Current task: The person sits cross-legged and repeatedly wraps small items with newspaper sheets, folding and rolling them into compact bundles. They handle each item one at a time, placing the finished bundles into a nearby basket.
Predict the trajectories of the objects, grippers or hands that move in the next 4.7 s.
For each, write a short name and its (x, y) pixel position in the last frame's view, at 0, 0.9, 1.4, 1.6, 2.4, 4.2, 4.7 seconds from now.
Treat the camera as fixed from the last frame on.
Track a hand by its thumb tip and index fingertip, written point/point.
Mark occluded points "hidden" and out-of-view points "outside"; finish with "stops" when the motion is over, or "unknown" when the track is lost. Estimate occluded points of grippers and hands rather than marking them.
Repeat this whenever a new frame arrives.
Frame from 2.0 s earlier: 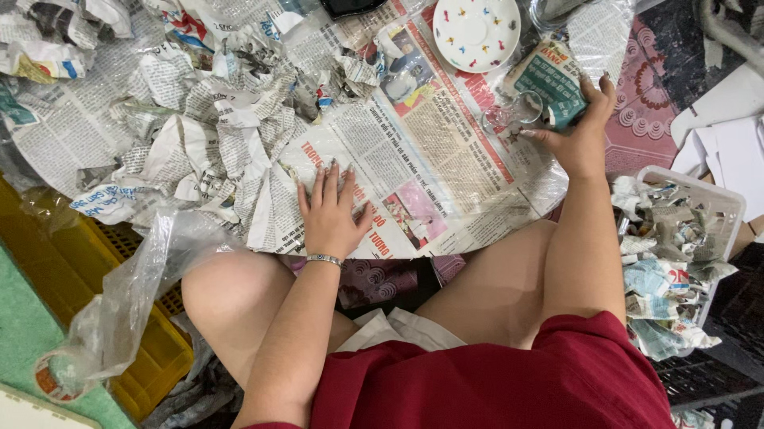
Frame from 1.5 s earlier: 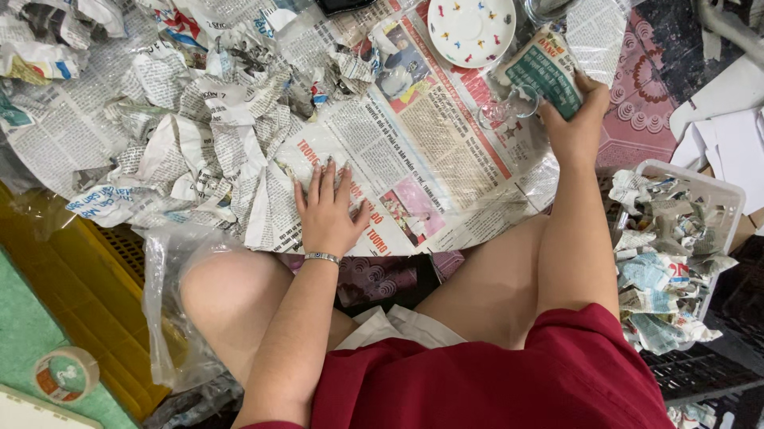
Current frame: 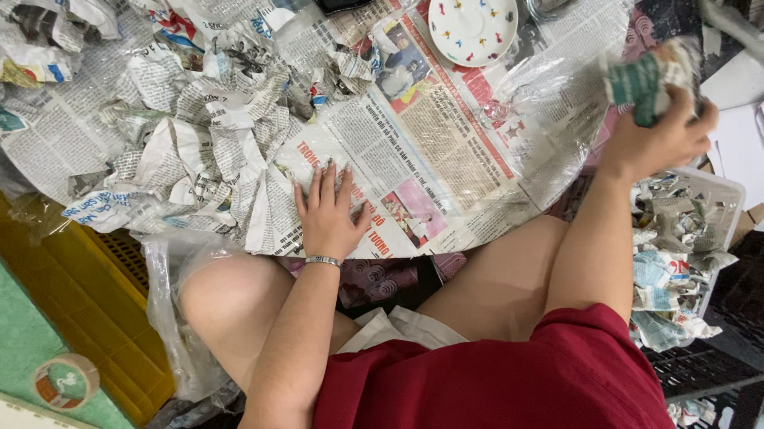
newspaper-wrapped packet with green print: (651, 77) (564, 52) (558, 57) (565, 56) (571, 65) stops
left hand: (365, 204)/(348, 170) (366, 203)/(349, 170) (365, 202)/(348, 168) (365, 203)/(348, 170) (365, 204)/(346, 170) (371, 211)/(350, 173) (394, 233)/(379, 195)
right hand: (643, 120)/(674, 94) (534, 100)/(545, 68) (531, 88)/(562, 64) (554, 80)/(577, 62) (627, 92)/(642, 76) outside (440, 174)/(455, 158)

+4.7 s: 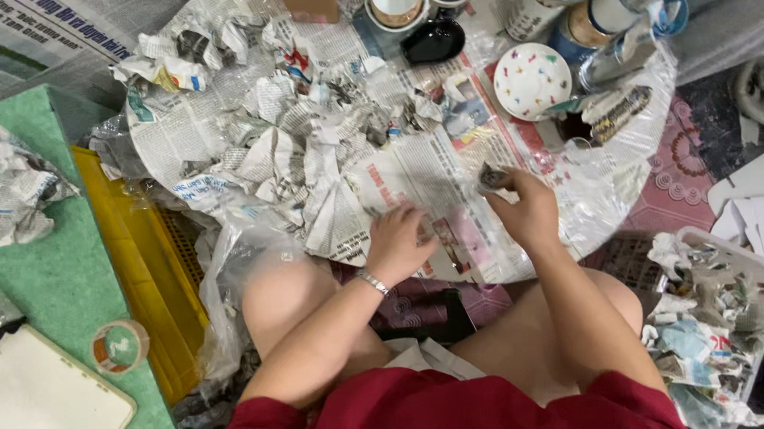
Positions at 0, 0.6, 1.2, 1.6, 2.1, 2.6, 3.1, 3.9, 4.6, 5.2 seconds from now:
small clear shot glass: (491, 182) (448, 181) (438, 193) (428, 187) (392, 168) (395, 161) stops
crumpled newspaper piece with blue lettering: (493, 176) (459, 169) (444, 187) (469, 173) (491, 172) (455, 198) (451, 199) (449, 195) (444, 207) (448, 201)
left hand: (437, 241)/(426, 207) (431, 204)/(432, 162) (433, 203)/(436, 178) (426, 198)/(424, 176) (405, 172)/(391, 144) (464, 215)/(448, 189) (435, 192)/(435, 194) (443, 200)/(451, 184) (435, 201)/(436, 214) (449, 201)/(435, 189)
right hand: (485, 193)/(500, 180) (464, 176)/(465, 158) (451, 184)/(454, 175) (489, 168)/(489, 167) (517, 154)/(518, 165) (468, 182)/(473, 187) (430, 215)/(431, 192) (439, 228)/(428, 216) (428, 227)/(430, 205) (457, 195)/(462, 203)

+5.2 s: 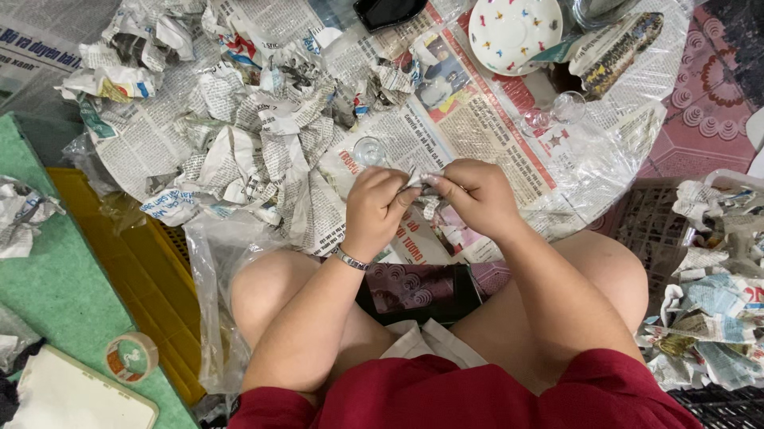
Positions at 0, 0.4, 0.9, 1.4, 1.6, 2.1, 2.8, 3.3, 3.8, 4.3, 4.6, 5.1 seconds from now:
crumpled newspaper piece with blue lettering: (425, 191) (424, 175) (416, 181) (415, 176) (408, 186) (393, 189) (403, 189) (409, 197) (420, 189) (425, 196) (420, 198) (418, 193)
left hand: (423, 191)/(409, 179) (412, 186)/(407, 167) (409, 200)/(393, 142) (390, 189)/(391, 164) (378, 194)/(392, 177) (415, 201)/(393, 151) (398, 206)/(396, 143) (399, 198)/(395, 142) (389, 188)/(370, 127) (405, 189)/(395, 195) (403, 186)/(384, 191) (427, 207)/(394, 172)
right hand: (433, 183)/(441, 189) (446, 160)/(448, 171) (428, 190)/(438, 192) (463, 143)/(456, 161) (449, 151)/(466, 125) (412, 215)/(418, 196) (415, 206)/(421, 160) (423, 186)/(418, 169) (437, 164)/(428, 171) (442, 174)/(463, 148) (437, 204)/(426, 175) (437, 193)/(427, 202)

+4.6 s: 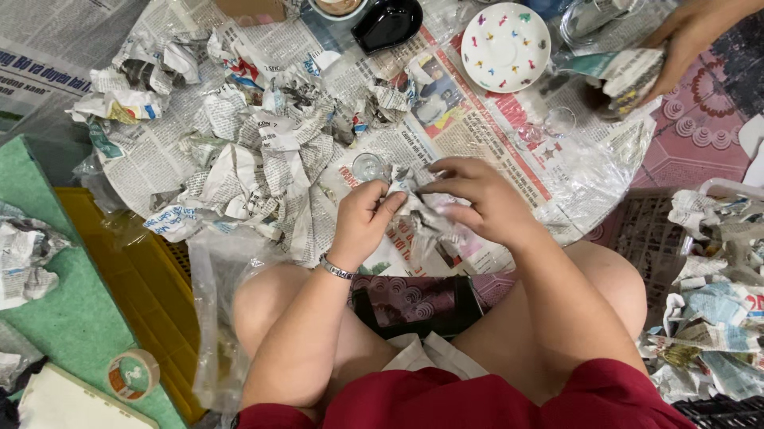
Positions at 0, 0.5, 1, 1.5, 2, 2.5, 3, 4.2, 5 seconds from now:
crumpled newspaper piece with blue lettering: (419, 207) (417, 203) (437, 162) (416, 184) (462, 144) (431, 174) (437, 171) (474, 176) (401, 239)
left hand: (403, 196)/(385, 202) (425, 216)/(392, 183) (398, 197)/(391, 180) (413, 200)/(375, 148) (379, 183)/(384, 170) (394, 204)/(376, 147) (369, 191)/(349, 141) (364, 204)/(355, 164) (354, 241)/(345, 227)
right hand: (435, 213)/(424, 185) (436, 202)/(428, 212) (464, 180)/(458, 186) (449, 199)/(439, 213) (526, 142)/(508, 142) (508, 147)/(494, 157) (496, 157)/(486, 171) (568, 136)/(558, 132) (439, 233)/(447, 223)

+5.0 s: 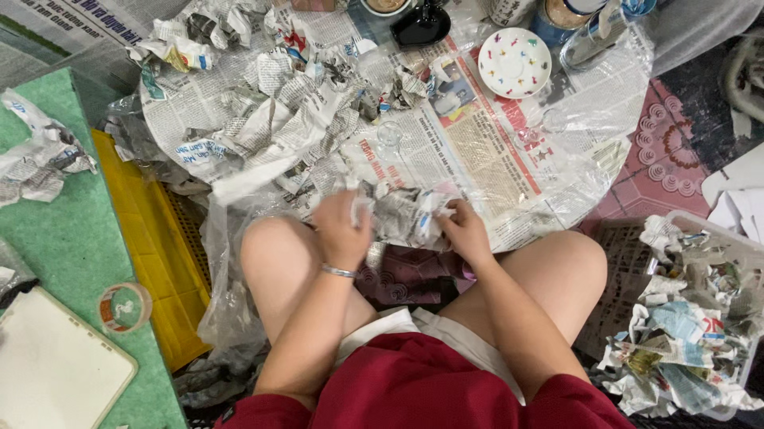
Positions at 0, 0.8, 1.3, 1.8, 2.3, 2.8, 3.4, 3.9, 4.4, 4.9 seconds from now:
crumpled newspaper piece with blue lettering: (403, 214) (354, 200) (386, 191) (393, 198) (378, 192) (381, 195) (378, 186) (381, 189) (373, 196) (372, 190)
left hand: (362, 206)/(356, 191) (414, 221)/(399, 184) (412, 232)/(436, 190) (397, 185)/(395, 157) (373, 169)/(352, 144) (361, 160)/(356, 156) (337, 143)/(323, 120) (360, 158)/(356, 166) (324, 149)/(308, 136) (414, 247)/(423, 217)
right hand: (438, 216)/(445, 211) (391, 152)/(398, 130) (436, 238)/(434, 212) (427, 239)/(420, 219) (427, 258)/(415, 217) (425, 242)/(415, 219) (430, 243)/(415, 218) (429, 240)/(415, 217) (430, 243)/(415, 221) (439, 244)/(425, 204)

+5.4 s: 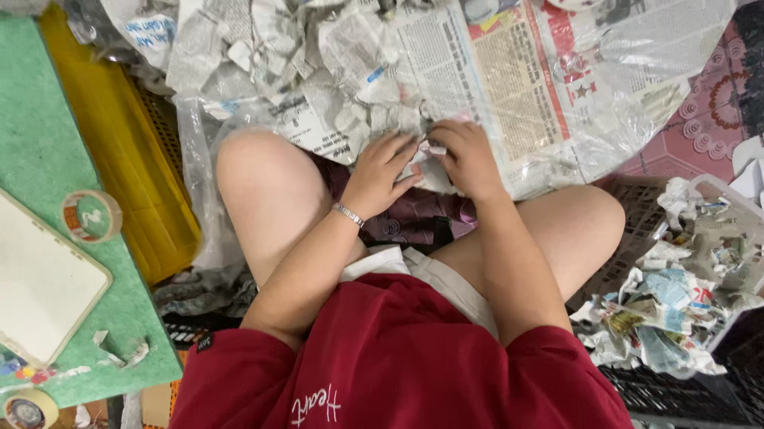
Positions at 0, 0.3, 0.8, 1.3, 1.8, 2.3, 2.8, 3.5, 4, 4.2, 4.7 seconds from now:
crumpled newspaper piece with blue lettering: (380, 101) (385, 107) (384, 105) (389, 104) (393, 110) (394, 103) (392, 92) (398, 76) (395, 45) (392, 33) (366, 22)
left hand: (413, 181)/(417, 146) (410, 162)/(411, 150) (397, 143)/(405, 140) (392, 145)/(405, 150) (409, 195)/(407, 165) (400, 157)/(400, 142) (404, 155)/(404, 125) (395, 93)/(381, 53) (386, 57)/(369, 12) (382, 42)/outside (388, 68)/(385, 37)
right hand: (440, 157)/(433, 138) (426, 149)/(431, 141) (432, 172)/(430, 137) (428, 166)/(427, 138) (428, 175)/(432, 152) (431, 175)/(427, 143) (417, 153)/(422, 117) (410, 87)/(415, 54) (411, 54)/(417, 3) (409, 40)/outside (411, 9)/outside

